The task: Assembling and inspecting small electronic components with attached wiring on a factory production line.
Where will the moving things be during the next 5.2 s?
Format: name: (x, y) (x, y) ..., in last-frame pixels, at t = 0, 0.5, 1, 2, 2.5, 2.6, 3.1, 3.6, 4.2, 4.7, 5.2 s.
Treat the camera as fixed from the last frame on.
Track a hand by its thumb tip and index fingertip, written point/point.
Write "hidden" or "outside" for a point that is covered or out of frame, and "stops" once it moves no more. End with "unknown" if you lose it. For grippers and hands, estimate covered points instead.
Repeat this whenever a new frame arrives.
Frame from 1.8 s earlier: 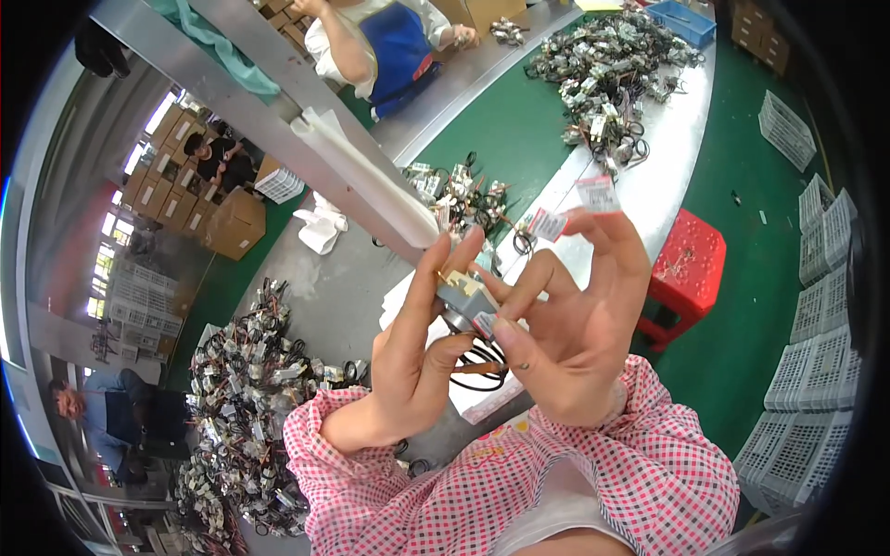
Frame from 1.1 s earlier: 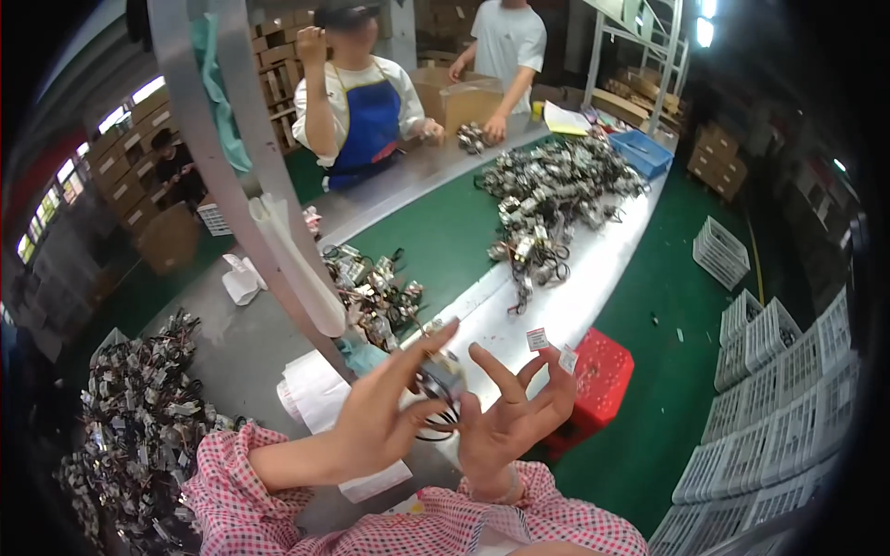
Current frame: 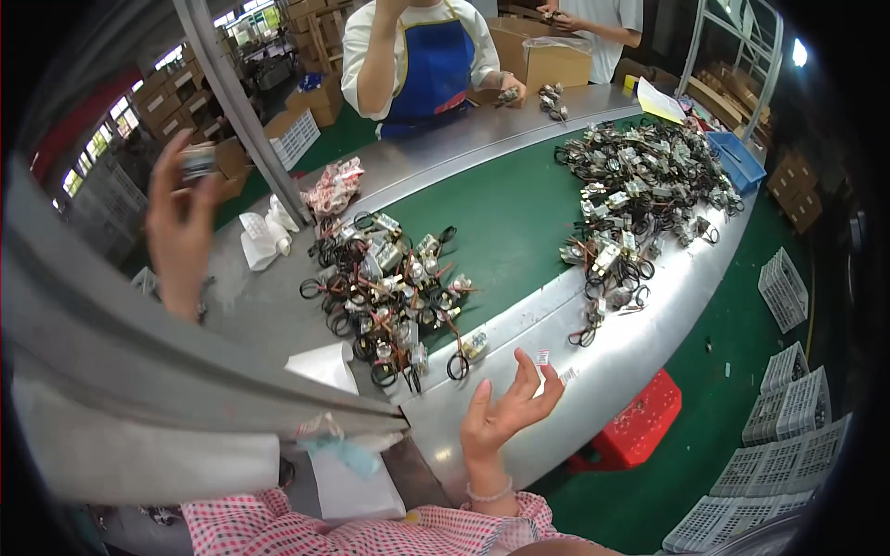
grey thermostat with coiled black wire: hidden hidden hidden (128, 332) (179, 431) (216, 478) (352, 485) (395, 481) (441, 480) (425, 512) (405, 536)
small red and white label: (542, 357) hidden hidden (539, 411) (378, 500) (329, 483) (407, 461) (478, 478) (513, 448) (460, 534) (429, 555)
small red and white label: (567, 375) hidden hidden (583, 413) outside (425, 529) (508, 460) (590, 476) (604, 452) (594, 467) (558, 502)
left hand: (219, 185)/(211, 150) (337, 227)/(338, 206) (192, 355)/(188, 338) (114, 341)/(114, 325) (155, 477)/(160, 440) (200, 533)/(213, 499) (327, 514)/(320, 461) (360, 468)/(371, 431) (412, 469)/(425, 410) (379, 490)/(403, 437) (358, 519)/(385, 470)
right hand: (491, 385)/(562, 372) (476, 372)/(528, 353) (477, 371)/(532, 350) (487, 443)/(573, 414) (344, 525)/(451, 550) (306, 536)/(439, 532) (355, 513)/(513, 463) (456, 515)/(596, 469) (473, 485)/(602, 445) (478, 548)/(607, 446) outside/(582, 475)

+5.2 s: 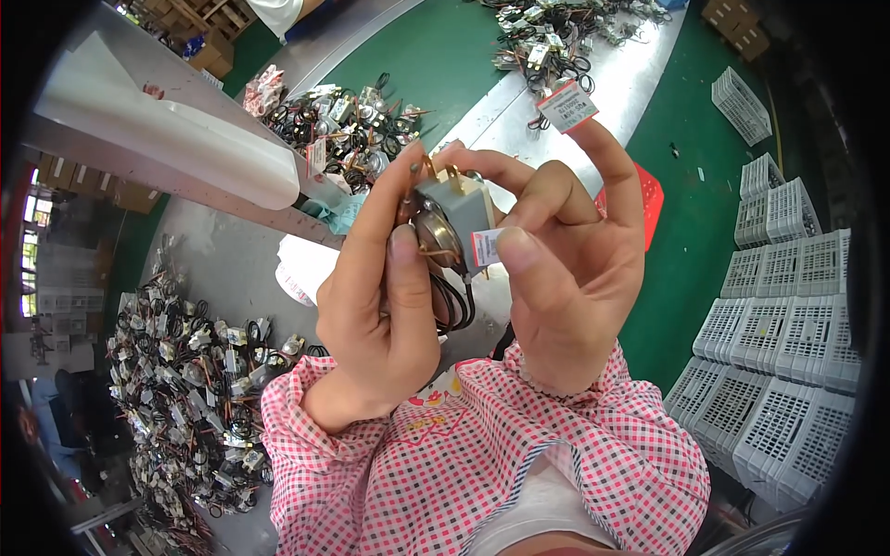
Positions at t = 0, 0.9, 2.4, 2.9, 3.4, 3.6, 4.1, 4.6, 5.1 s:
grey thermostat with coiled black wire: (452, 225) (441, 220) (417, 230) (439, 273) (191, 355) (253, 198) (323, 99) hidden hidden
small red and white label: (487, 247) (469, 245) (450, 242) (467, 294) hidden hidden hidden hidden hidden
small red and white label: (567, 107) (550, 109) hidden (567, 137) hidden hidden hidden hidden hidden
left hand: (397, 242)/(402, 145) (392, 238)/(396, 148) (364, 240)/(350, 156) (374, 275)/(366, 194) (166, 351)/(155, 287) (107, 188)/(92, 174) (302, 103)/(321, 89) (169, 277)/(176, 266) (271, 335)/(261, 324)
right hand: (511, 235)/(577, 102) (491, 238)/(565, 102) (485, 254)/(552, 189) (454, 305)/(575, 147) (526, 231)/(553, 191) (533, 210)/(534, 207) (518, 231)/(520, 231) (516, 220)/(515, 219) (517, 218)/(518, 218)

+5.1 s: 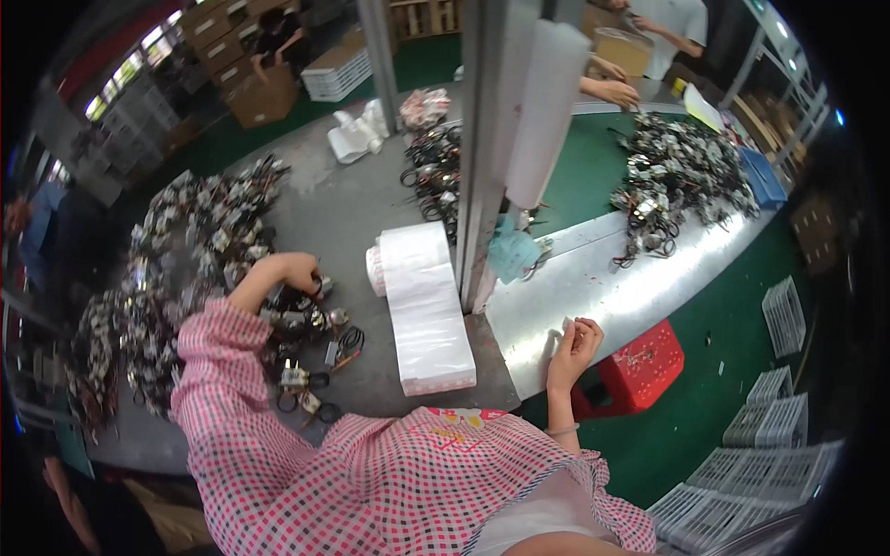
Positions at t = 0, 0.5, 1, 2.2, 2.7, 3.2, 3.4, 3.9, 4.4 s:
grey thermostat with coiled black wire: hidden (297, 226) (297, 249) (285, 192) (354, 263) (570, 277) (608, 258) (613, 255) (608, 249)
small red and white label: hidden hidden hidden hidden hidden (611, 290) (624, 266) (619, 278) (611, 272)
left hand: (317, 297)/(312, 284) (301, 237)/(310, 219) (299, 261)/(300, 233) (283, 204)/(278, 157) (318, 242)/(373, 189) (556, 279)/(565, 214) (604, 253)/(579, 198) (615, 250)/(581, 189) (612, 247)/(580, 187)
right hand: (571, 325)/(571, 326) (576, 323)/(575, 324) (566, 329)/(568, 330) (563, 329)/(566, 333) (566, 328)/(568, 333) (621, 290)/(618, 296) (628, 270)/(624, 277) (631, 286)/(627, 290) (616, 282)/(619, 282)

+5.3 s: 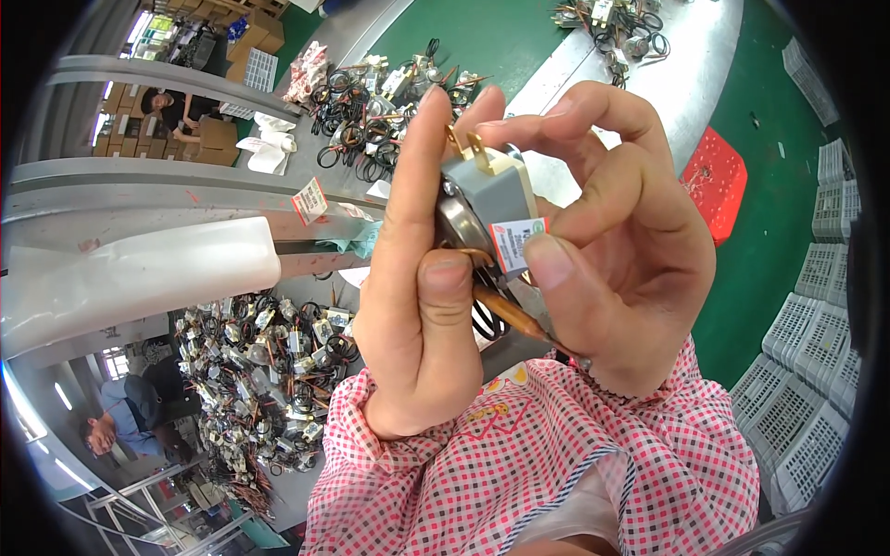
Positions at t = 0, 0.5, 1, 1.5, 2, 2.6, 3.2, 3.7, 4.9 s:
grey thermostat with coiled black wire: (487, 208) (479, 217) (467, 207) (475, 197) (481, 208) (483, 308) (386, 379) (280, 80) hidden
white strip of sticker labels: (355, 311) (355, 311) (355, 311) (355, 311) (355, 311) (355, 311) (355, 311) (355, 311) (353, 331)
small red and white label: (517, 245) (508, 249) (493, 236) (492, 231) (512, 229) (496, 337) hidden hidden hidden
left hand: (445, 259)/(399, 104) (435, 274)/(393, 114) (435, 257)/(395, 119) (451, 223)/(425, 120) (442, 230)/(432, 115) (439, 318)/(470, 209) (366, 405)/(396, 346) (306, 102)/(295, 76) (403, 344)/(418, 327)
right hand: (543, 248)/(557, 245) (531, 251)/(543, 254) (508, 239)/(533, 247) (525, 241)/(532, 223) (565, 274)/(553, 206) (526, 382)/(499, 292) (426, 391)/(387, 404) (452, 399)/(423, 395) (498, 534)/(499, 509)

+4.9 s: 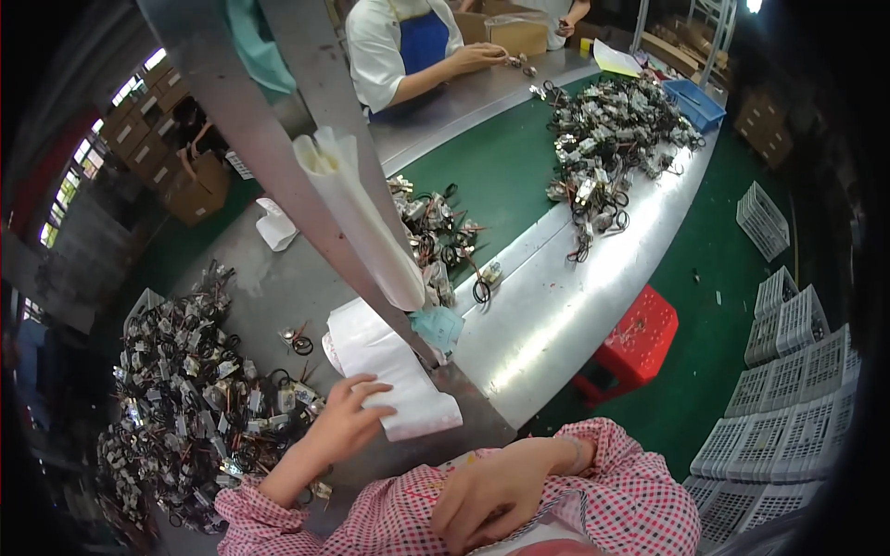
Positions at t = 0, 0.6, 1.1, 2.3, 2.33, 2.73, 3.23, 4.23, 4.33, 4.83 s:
white strip of sticker labels: (387, 373) (310, 369) (344, 328) (353, 350) (352, 350) (359, 352) (373, 356) stops
left hand: (368, 424)/(389, 410) (321, 374)/(332, 358) (326, 384)/(333, 365) (283, 363)/(279, 339) (297, 366)/(277, 334) (316, 362)/(304, 353) (348, 374)/(343, 374) (359, 377)/(351, 378) stops
right hand: outside/(479, 547) (370, 391)/(343, 375) (345, 389)/(329, 367) (354, 378)/(370, 321) (356, 377)/(372, 322) (371, 373)/(394, 320) (386, 384)/(429, 338) (402, 382)/(395, 365) (405, 384)/(395, 366) (410, 385)/(399, 367)

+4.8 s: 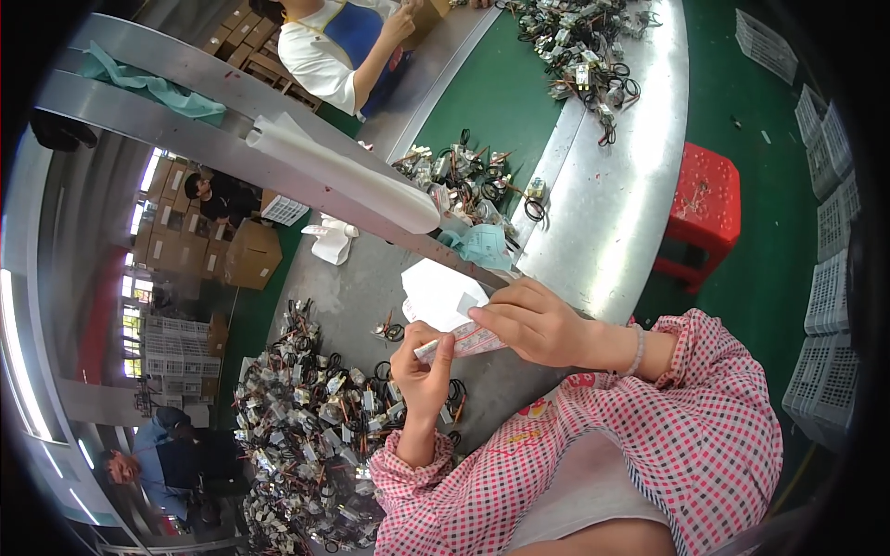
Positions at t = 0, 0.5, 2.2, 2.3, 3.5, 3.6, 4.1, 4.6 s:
grey thermostat with coiled black wire: hidden hidden hidden hidden (460, 342) (496, 329) (510, 302) (500, 300)
white strip of sticker labels: (445, 306) (447, 311) (453, 320) (453, 319) (431, 326) stops
small red and white label: hidden hidden (492, 311) (499, 306) (600, 152) (618, 158) (628, 138) (615, 141)
small red and white label: (467, 304) (469, 297) (517, 329) (522, 324) (566, 179) (580, 181) (594, 159) (580, 162)
small red and white label: hidden hidden hidden hidden (532, 292) (541, 299) (552, 264) (538, 265)
small red and white label: hidden hidden hidden hidden (520, 345) (526, 352) (533, 313) (520, 312)
left hand: (450, 336)/(446, 341) (456, 337)/(452, 347) (468, 331)/(476, 342) (466, 333)/(475, 343) (446, 373)/(406, 278) (485, 360)/(435, 271) (506, 329)/(461, 242) (495, 328)/(455, 243)
right hand: (498, 326)/(475, 310) (504, 328)/(476, 302) (518, 346)/(503, 332) (521, 345)/(509, 329) (540, 330)/(609, 163) (543, 340)/(621, 164) (549, 305)/(622, 154) (536, 304)/(623, 155)

